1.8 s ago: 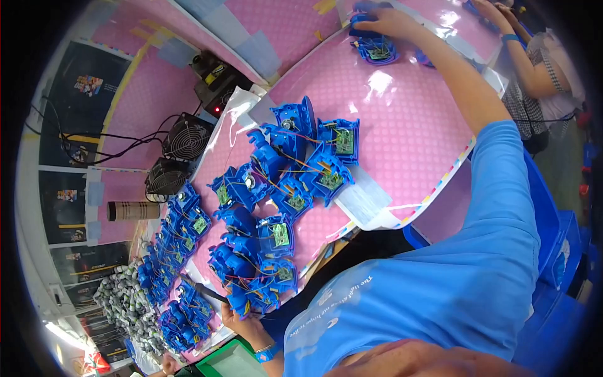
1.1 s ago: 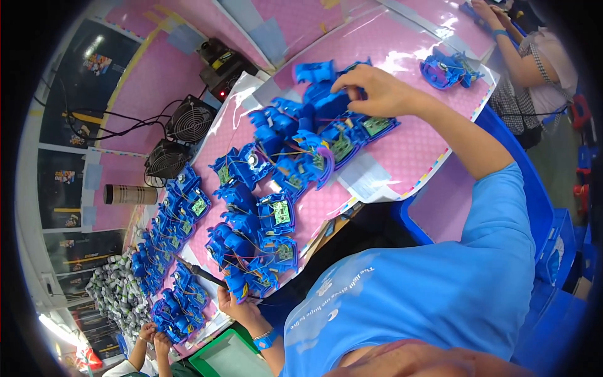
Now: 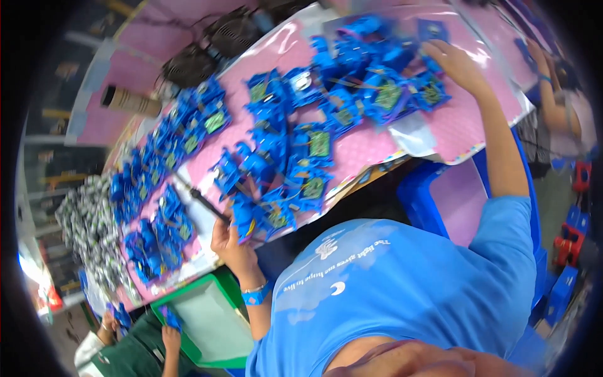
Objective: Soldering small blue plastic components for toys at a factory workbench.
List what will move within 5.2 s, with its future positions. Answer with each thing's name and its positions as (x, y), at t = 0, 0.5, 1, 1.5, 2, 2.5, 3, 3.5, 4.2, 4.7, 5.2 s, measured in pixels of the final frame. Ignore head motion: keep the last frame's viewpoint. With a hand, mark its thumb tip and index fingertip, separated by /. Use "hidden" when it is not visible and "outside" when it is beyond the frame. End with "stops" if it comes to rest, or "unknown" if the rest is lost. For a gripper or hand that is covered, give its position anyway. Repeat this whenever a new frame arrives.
black soldering iron: (202, 199) (204, 206) (260, 180) (267, 141) (249, 199) (243, 190) (255, 203) (252, 216) (250, 225) (250, 223) (240, 237)
thin solder wire: hidden hidden hidden hidden hidden hidden (244, 263) (213, 224) (217, 230) (215, 227) (214, 234)
blue toy shell with speaker and circuit board: (236, 193) (236, 193) (236, 193) (240, 206) (226, 215) (236, 217) (242, 221) (242, 221) (246, 217) stops
blue toy shell assembly with wires: (431, 45) (396, 66) (396, 66) (396, 66) hidden hidden hidden hidden hidden hidden hidden
left hand: (232, 222)/(229, 212) (242, 238)/(234, 227) (230, 218)/(216, 209) (242, 213)/(237, 211) (233, 227)/(226, 224) (233, 230)/(228, 225) (221, 247)/(212, 230) (214, 228)/(201, 221) (221, 229)/(202, 224) (218, 228)/(203, 222) (216, 235)/(199, 229)
right hand: (426, 48)/(428, 43) (299, 216)/(265, 216) (276, 229)/(258, 221) (288, 181)/(265, 174) (278, 248)/(261, 227) (273, 221)/(253, 217) (281, 230)/(268, 227) (283, 234)/(268, 229) (275, 238)/(264, 234) (278, 239)/(264, 232) (266, 251)/(252, 243)

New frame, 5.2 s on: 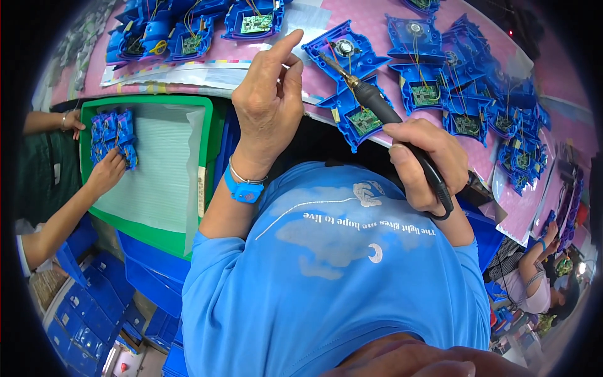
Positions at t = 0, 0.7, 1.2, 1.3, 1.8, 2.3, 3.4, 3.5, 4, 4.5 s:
black soldering iron: (377, 104) (375, 96) (401, 93) (413, 94) (394, 99) (378, 94) (409, 83) (410, 85) (410, 97) (410, 100)
thin solder wire: (303, 60) (310, 57) (290, 67) (304, 77) hidden hidden hidden hidden (312, 96) hidden
left hand: (297, 64)/(299, 36) (303, 59)/(302, 30) (296, 61)/(291, 52) (314, 66)/(314, 59) (315, 76)/(322, 64) (313, 78)/(319, 67) (325, 84)/(319, 79) (321, 85)/(311, 83) (318, 91)/(319, 82) (321, 91)/(328, 81)
right hand: (396, 151)/(390, 127) (390, 137)/(387, 114) (413, 147)/(414, 124) (419, 149)/(425, 128) (413, 143)/(411, 123) (400, 129)/(393, 109) (433, 116)/(429, 96) (436, 119)/(431, 99) (430, 139)/(429, 118) (429, 142)/(427, 120)

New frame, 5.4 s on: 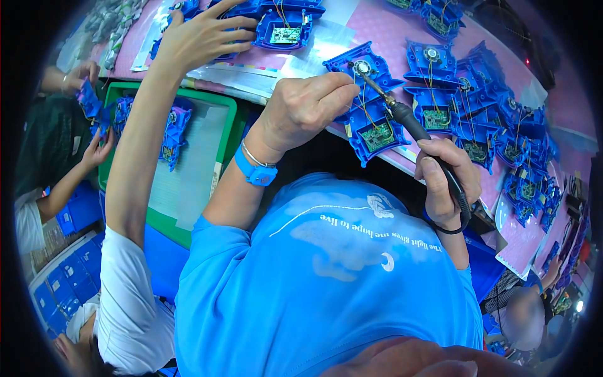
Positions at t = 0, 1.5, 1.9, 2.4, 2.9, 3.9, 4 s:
black soldering iron: (408, 121) (422, 122) (425, 122) (448, 118) (455, 100) (460, 94) (456, 94)
thin solder wire: hidden hidden (327, 100) (347, 119) (348, 134) hidden hidden
left hand: (346, 98)/(353, 89) (346, 101)/(355, 90) (340, 102)/(343, 91) (348, 131)/(354, 117) (355, 142)/(355, 130) (373, 151)/(389, 160) (375, 155)/(390, 163)
right hand: (427, 161)/(424, 140) (435, 164)/(434, 145) (438, 167)/(437, 144) (462, 154)/(458, 135) (478, 141)/(470, 122) (476, 130)/(467, 110) (475, 130)/(466, 109)

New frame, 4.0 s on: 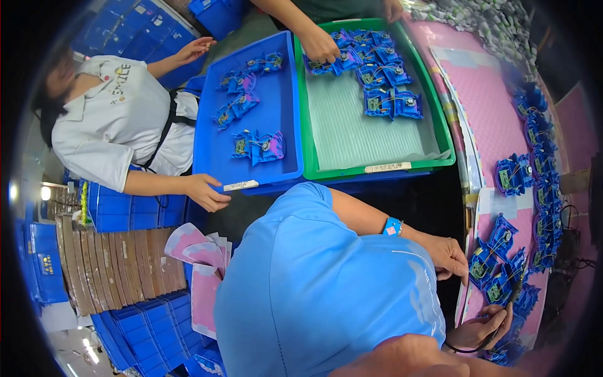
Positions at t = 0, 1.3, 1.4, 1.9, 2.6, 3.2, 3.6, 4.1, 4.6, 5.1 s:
black soldering iron: (514, 292) (498, 332) (497, 334) (497, 324) (512, 310) (508, 322) (514, 309) (506, 291) (505, 304) (500, 307)
thin solder wire: hidden (478, 327) (477, 326) (479, 319) (492, 304) (489, 280) (486, 265) (482, 247) (491, 267) (469, 260)
blue toy shell with speaker and circuit board: (492, 248) (491, 255) (492, 248) (502, 203) (494, 118) (494, 118) (494, 118) (494, 118) (494, 118) hidden
blue toy shell with speaker and circuit board: (505, 278) (505, 278) (505, 278) (505, 278) (505, 278) (496, 273) (478, 236) (493, 269) stops
left hand: (464, 274)/(458, 286) (486, 266)/(500, 268) (485, 252)/(498, 256) (504, 214)/(514, 208) (474, 302)/(497, 297) (486, 255)/(492, 268) (470, 224)/(482, 220) (466, 267)/(483, 259) (487, 261)/(500, 265) (470, 256)/(477, 255)
right hand: (504, 314)/(509, 303) (479, 330)/(482, 334) (476, 334)/(478, 337) (477, 326)/(481, 328) (489, 311)/(495, 316) (481, 321)/(497, 320) (493, 305)/(503, 310) (467, 291)/(493, 294) (481, 313)/(491, 310) (477, 322)/(487, 315)

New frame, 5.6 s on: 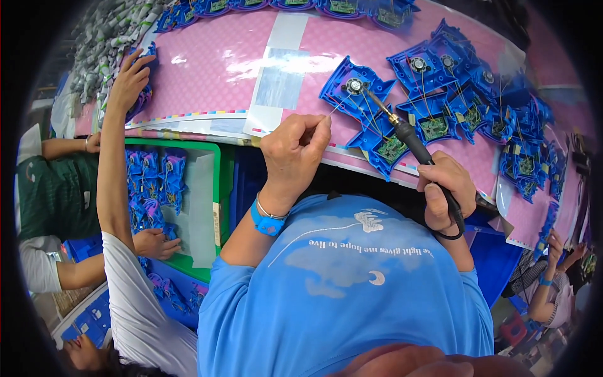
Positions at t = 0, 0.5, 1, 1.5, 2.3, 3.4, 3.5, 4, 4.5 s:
black soldering iron: (411, 139) (404, 141) (418, 137) (397, 127) (398, 126) (410, 126) (411, 124) (400, 126) (405, 125)
thin solder wire: (339, 104) (342, 107) (338, 106) (332, 107) (333, 108) (350, 121) (353, 123) (350, 129) (349, 128)
left hand: (326, 120)/(321, 122) (330, 123)/(326, 124) (327, 122)/(323, 123) (323, 121)/(320, 121) (328, 121)/(323, 121) (334, 119)/(341, 109) stops
right hand: (424, 188)/(422, 168) (423, 184)/(418, 163) (439, 187)/(434, 166) (424, 165)/(415, 145) (426, 165)/(418, 146) (440, 168)/(430, 142) (443, 168)/(432, 140) (429, 162)/(420, 139) (436, 167)/(425, 144)

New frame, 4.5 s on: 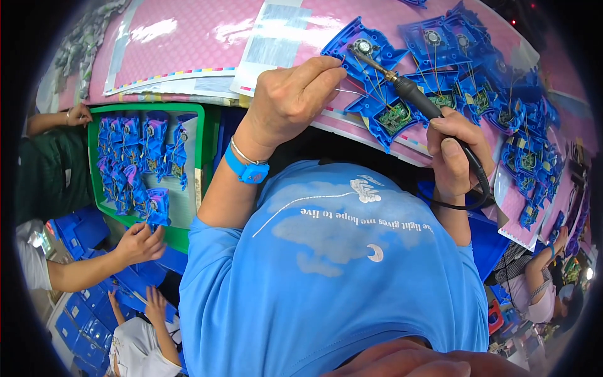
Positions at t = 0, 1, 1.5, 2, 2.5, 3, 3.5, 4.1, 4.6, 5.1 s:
black soldering iron: (415, 96) (423, 104) (423, 101) (431, 103) (435, 102) (473, 115) (496, 106) (443, 87) (442, 106) (411, 119)
thin solder wire: (350, 92) (366, 96) (366, 91) (367, 86) (360, 85) (361, 89) (360, 103) (359, 119) (335, 50) (340, 69)
blue toy shell with speaker and circuit board: (376, 82) (376, 82) (376, 82) (376, 82) (376, 82) (368, 72) (195, 27) stops
blue toy shell with speaker and circuit board: (435, 69) (435, 69) (435, 69) (435, 69) (435, 69) (435, 69) (435, 69) (381, 90) (373, 86) (371, 88)
left hand: (331, 83)/(339, 72) (352, 86)/(361, 71) (352, 85)/(364, 67) (354, 85)/(361, 70) (349, 85)/(358, 70) (341, 93)/(361, 81) (306, 77)/(352, 62) (351, 124)/(372, 92) (324, 74)/(332, 53) (334, 75)/(334, 52)
right hand: (445, 145)/(434, 120) (450, 150)/(440, 125) (450, 147)/(440, 123) (457, 155)/(451, 125) (461, 156)/(454, 126) (488, 168)/(487, 138) (488, 141)/(491, 124) (422, 121)/(426, 111) (434, 156)/(437, 134) (424, 169)/(421, 145)

